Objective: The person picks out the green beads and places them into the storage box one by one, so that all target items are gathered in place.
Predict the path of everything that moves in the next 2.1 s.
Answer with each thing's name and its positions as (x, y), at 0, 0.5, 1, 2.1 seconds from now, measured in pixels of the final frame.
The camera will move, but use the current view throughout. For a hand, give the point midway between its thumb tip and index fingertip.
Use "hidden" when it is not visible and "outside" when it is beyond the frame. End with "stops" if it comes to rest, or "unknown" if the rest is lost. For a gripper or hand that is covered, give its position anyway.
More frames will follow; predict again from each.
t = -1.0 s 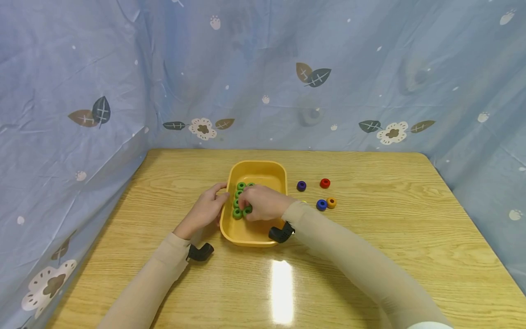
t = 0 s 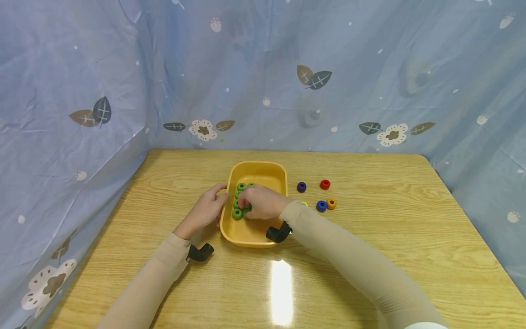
right hand: (244, 213) (252, 193) (283, 172) (309, 163)

